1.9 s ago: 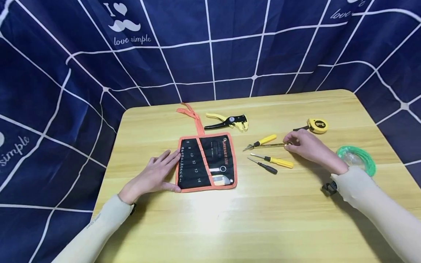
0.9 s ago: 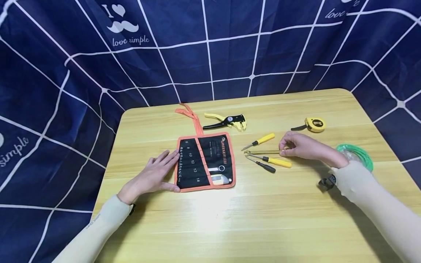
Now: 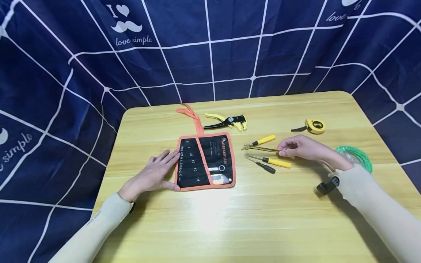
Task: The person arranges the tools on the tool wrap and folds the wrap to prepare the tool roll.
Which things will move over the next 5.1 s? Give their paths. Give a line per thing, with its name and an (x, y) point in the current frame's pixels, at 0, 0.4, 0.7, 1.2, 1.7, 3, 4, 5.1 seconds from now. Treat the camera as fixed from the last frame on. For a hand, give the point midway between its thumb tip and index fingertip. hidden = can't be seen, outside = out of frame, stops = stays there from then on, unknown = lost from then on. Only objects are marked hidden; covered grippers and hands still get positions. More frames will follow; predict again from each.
gold combination wrench: (263, 149) (255, 150) (244, 154) (229, 162) (225, 159) (213, 160) stops
right hand: (286, 155) (280, 158) (269, 161) (254, 163) (247, 161) (231, 163) (228, 158) (270, 151)

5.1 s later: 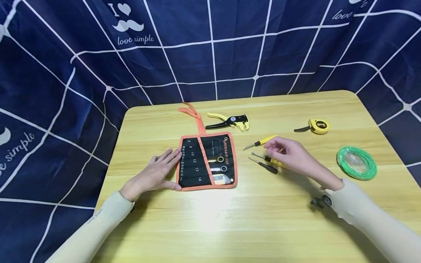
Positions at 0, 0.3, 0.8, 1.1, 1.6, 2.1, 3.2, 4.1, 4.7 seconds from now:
yellow-handled screwdriver: (271, 160) (271, 160) (275, 162) (277, 160) (271, 149) (249, 147) (218, 150) (212, 151) (211, 152)
right hand: (273, 151) (290, 158) (296, 170) (300, 164) (295, 153) (271, 148) (240, 148) (228, 150) (226, 150)

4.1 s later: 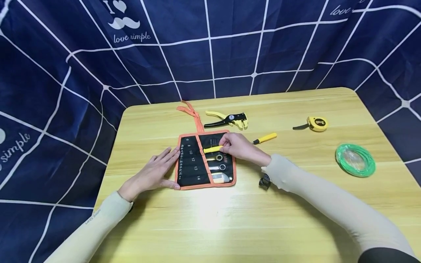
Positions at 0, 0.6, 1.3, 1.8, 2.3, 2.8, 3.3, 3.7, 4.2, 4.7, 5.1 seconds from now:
right hand: (226, 148) (224, 149) (222, 148) (219, 151) (221, 149) (231, 146) (253, 136) (266, 136) (275, 134) (275, 133) (277, 136)

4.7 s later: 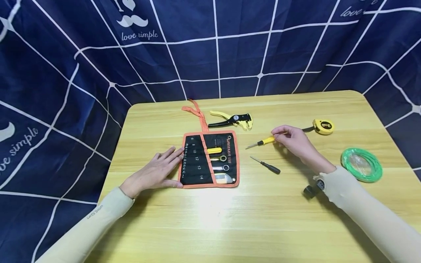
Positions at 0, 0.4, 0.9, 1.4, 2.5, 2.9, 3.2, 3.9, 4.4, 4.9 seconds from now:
yellow-handled screwdriver: (266, 141) (267, 143) (267, 142) (265, 140) (237, 140) (228, 142) (225, 142) (218, 143) (214, 144) (211, 144)
right hand: (280, 135) (281, 138) (282, 140) (281, 144) (253, 143) (246, 144) (242, 144) (237, 142) (232, 143) (227, 142)

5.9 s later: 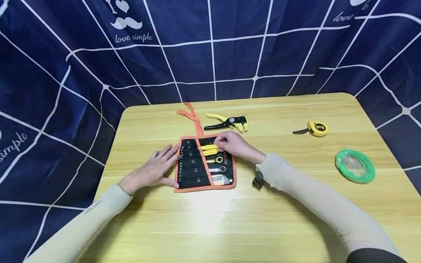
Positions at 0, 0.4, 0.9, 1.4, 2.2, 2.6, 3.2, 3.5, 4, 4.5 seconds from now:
right hand: (222, 145) (220, 145) (218, 143) (217, 143) (221, 144) (224, 144) (246, 144) (262, 150) (274, 162) (275, 175)

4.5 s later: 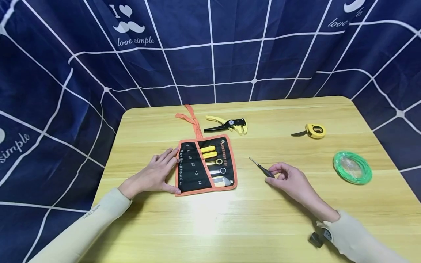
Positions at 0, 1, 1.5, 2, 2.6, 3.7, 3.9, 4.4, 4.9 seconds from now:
small black screwdriver: (264, 169) (264, 161) (252, 143) (232, 143) (216, 144) (204, 143) stops
right hand: (274, 176) (276, 166) (264, 148) (242, 144) (228, 144) (214, 143) (212, 142) (210, 142) (232, 147)

